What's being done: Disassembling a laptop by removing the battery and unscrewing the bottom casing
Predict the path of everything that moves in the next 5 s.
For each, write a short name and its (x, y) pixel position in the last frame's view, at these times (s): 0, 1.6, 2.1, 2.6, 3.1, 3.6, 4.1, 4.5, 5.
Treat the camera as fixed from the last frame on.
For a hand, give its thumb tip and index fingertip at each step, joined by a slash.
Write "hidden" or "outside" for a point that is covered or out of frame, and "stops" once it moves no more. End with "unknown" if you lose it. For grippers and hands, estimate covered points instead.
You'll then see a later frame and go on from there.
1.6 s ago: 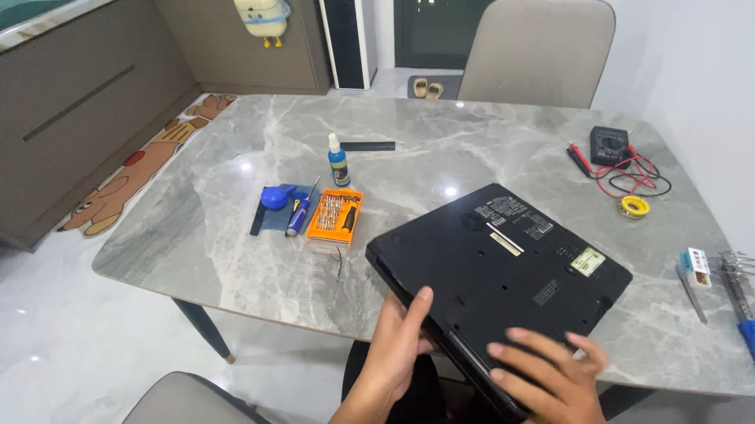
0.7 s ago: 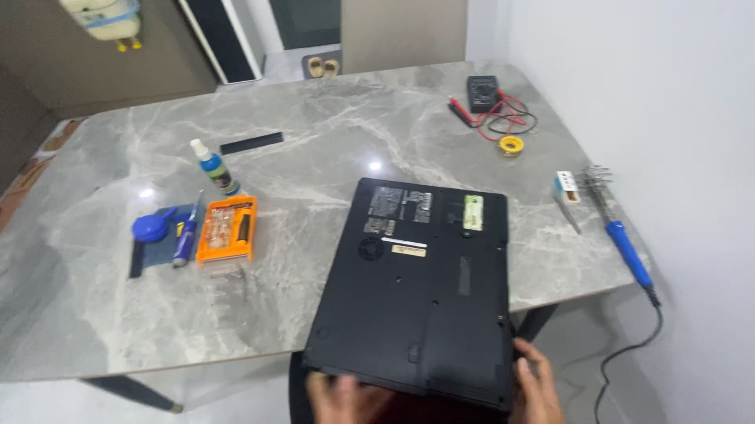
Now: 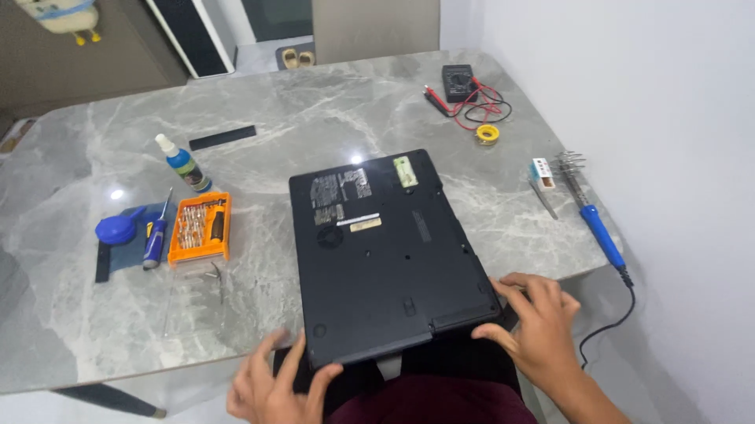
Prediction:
black laptop: (387, 257) (350, 182) (350, 182) (350, 182) (350, 182) (369, 196) (372, 200) (378, 200) (385, 205)
blue-handled screwdriver: (156, 238) (155, 239) (154, 241) (100, 273) (328, 178) (401, 111) (409, 142) (415, 138) (437, 138)
left hand: (337, 357)/(306, 337) (158, 257)/(134, 248) (154, 261)/(138, 255) (86, 289)/(70, 289) (322, 173)/(312, 155) (299, 150)/(284, 134) (312, 163)/(302, 147) (324, 172)/(320, 153) (310, 168)/(295, 148)

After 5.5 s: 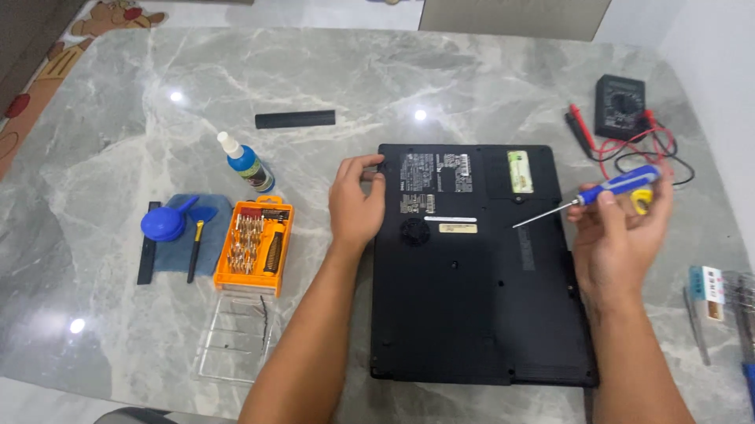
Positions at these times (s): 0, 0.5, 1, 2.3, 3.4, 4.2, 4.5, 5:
blue-handled screwdriver: (604, 191) (576, 176) (530, 164) (528, 159) (531, 158) (525, 158) (530, 157) (532, 152)
right hand: (602, 191)/(663, 165) (559, 189)/(642, 139) (515, 175)/(564, 123) (536, 148)/(551, 133) (542, 153)/(561, 119) (510, 171)/(526, 132) (513, 170)/(537, 131) (530, 147)/(546, 117)

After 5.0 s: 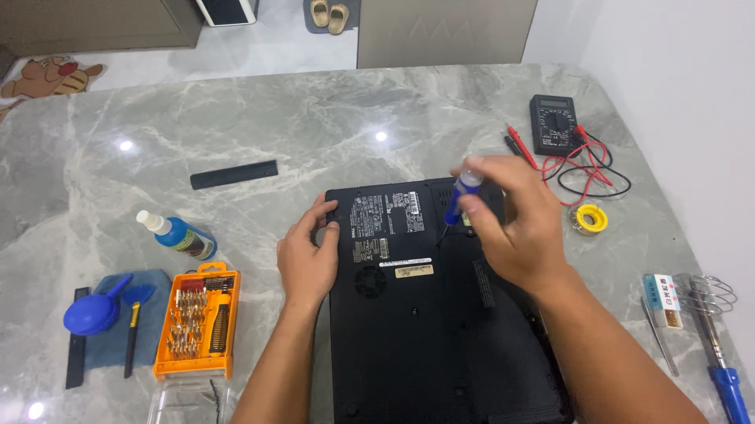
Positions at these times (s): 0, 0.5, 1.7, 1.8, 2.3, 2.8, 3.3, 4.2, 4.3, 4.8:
black laptop: (433, 303) (433, 303) (433, 302) (433, 302) (433, 302) (433, 302) (433, 302) (433, 302) (432, 301) (421, 292)
left hand: (332, 226)/(335, 203) (331, 226)/(336, 203) (333, 227)/(336, 204) (333, 226)/(337, 205) (333, 226)/(336, 205) (333, 227)/(336, 204) (332, 228)/(335, 205) (333, 228)/(337, 206) (332, 228)/(337, 207) (357, 234)/(351, 213)
right hand: (458, 195)/(468, 164) (447, 210)/(458, 177) (479, 188)/(467, 171) (459, 197)/(466, 172) (468, 195)/(465, 166) (460, 196)/(461, 166) (456, 196)/(469, 166) (471, 189)/(471, 172) (472, 190)/(471, 174) (505, 172)/(525, 155)

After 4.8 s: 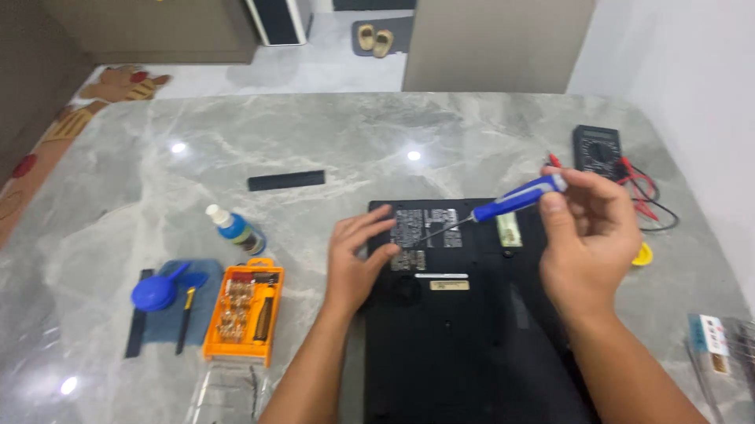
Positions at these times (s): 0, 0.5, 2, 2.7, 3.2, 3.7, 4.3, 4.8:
blue-handled screwdriver: (501, 205) (476, 204) hidden hidden (473, 199) (490, 209) (485, 217) (492, 219)
left hand: (399, 243)/(395, 223) (398, 241)/(396, 228) outside (180, 400)/(183, 397) (167, 404)/(172, 395) (227, 401)/(227, 399) (238, 381)/(233, 381) (291, 377)/(271, 356)
right hand: (551, 194)/(571, 180) (524, 196)/(536, 183) unknown

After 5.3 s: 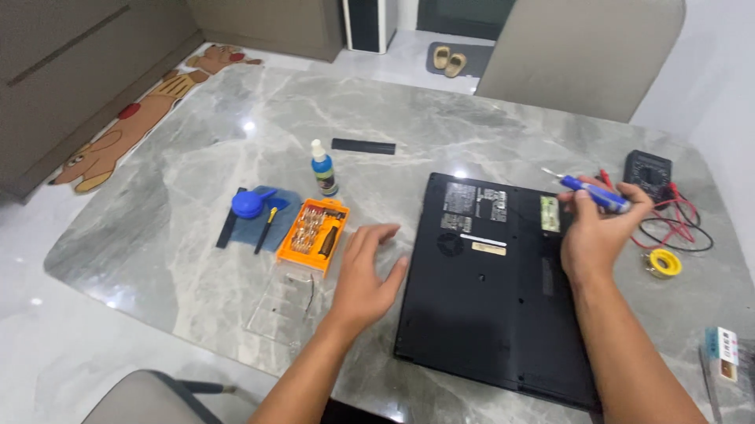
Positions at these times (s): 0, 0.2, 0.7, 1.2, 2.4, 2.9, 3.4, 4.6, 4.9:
black laptop: (498, 283) (498, 283) (495, 286) (494, 294) (495, 321) (493, 330) stops
blue-handled screwdriver: (587, 191) (578, 189) (566, 204) (589, 276) (572, 287) (572, 324) (563, 332) stops
left hand: (402, 259)/(399, 229) (429, 218)/(416, 190) (437, 231)/(444, 199) (440, 229)/(449, 203) (467, 302)/(468, 240) (477, 303)/(481, 267) (545, 338)/(561, 334) (543, 340)/(548, 339) (541, 340)/(546, 339)
right hand: (581, 193)/(618, 191) (588, 187)/(618, 185) (573, 191)/(612, 159) (582, 282)/(645, 254) (572, 309)/(587, 283) (573, 345)/(594, 326) (590, 339)/(589, 317) (559, 340)/(585, 319) (594, 340)/(581, 324)

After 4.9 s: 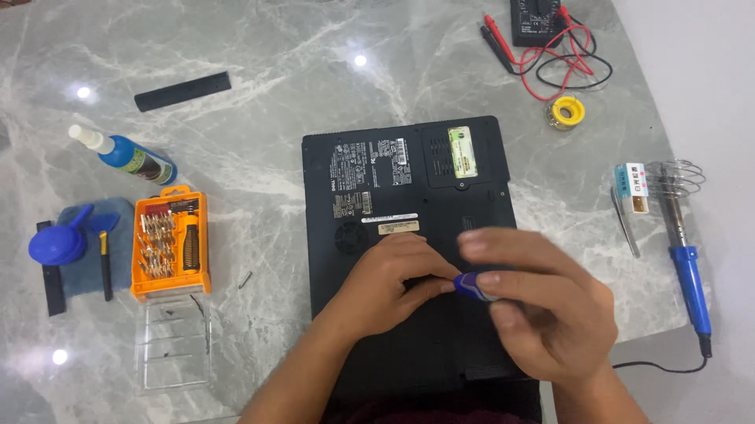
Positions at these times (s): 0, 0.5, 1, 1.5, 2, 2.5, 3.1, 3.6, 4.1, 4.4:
blue-handled screwdriver: (473, 285) (471, 281) (487, 279) (471, 285) (478, 284) (479, 281) (475, 283) (491, 286) (493, 278) (530, 259)
left hand: (456, 285)/(462, 281) (456, 283)/(460, 280) (455, 284)/(460, 280) (445, 267)/(454, 263) (440, 257)/(453, 254) (451, 282)/(460, 281) (449, 278)/(460, 275) (417, 262)/(414, 225) (412, 258)/(411, 228) (413, 257)/(421, 249)
right hand: (503, 300)/(485, 283) (475, 282)/(493, 270) (536, 293)/(519, 267) (468, 296)/(484, 280) (510, 292)/(496, 274) (475, 288)/(494, 280) (485, 299)/(485, 275) (499, 286)/(497, 255) (501, 277)/(512, 252) (573, 254)/(608, 235)

